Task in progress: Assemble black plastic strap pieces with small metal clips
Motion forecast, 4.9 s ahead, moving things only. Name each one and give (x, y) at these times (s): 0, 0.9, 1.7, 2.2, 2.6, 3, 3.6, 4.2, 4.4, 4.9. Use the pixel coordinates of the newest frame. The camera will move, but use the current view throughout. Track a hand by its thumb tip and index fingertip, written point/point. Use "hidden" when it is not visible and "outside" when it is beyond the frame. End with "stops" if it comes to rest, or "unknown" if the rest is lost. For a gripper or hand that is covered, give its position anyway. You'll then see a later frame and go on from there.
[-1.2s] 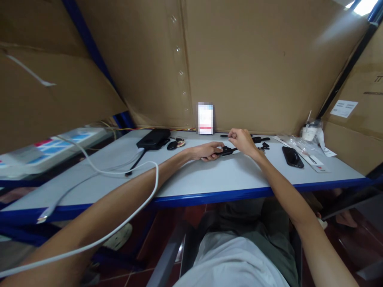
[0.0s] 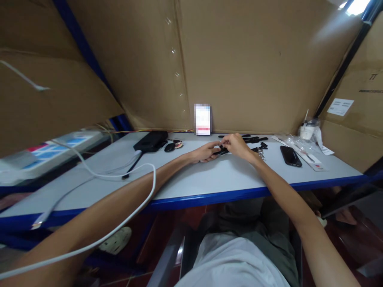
left hand: (221, 151)/(226, 148) (222, 154)/(220, 152) (222, 153)/(221, 152) (223, 154)/(222, 152) (225, 153)/(221, 153) (224, 152)/(223, 152) (228, 160)/(225, 156) (224, 155)/(221, 156) (225, 157)/(223, 160) (225, 154)/(224, 155)

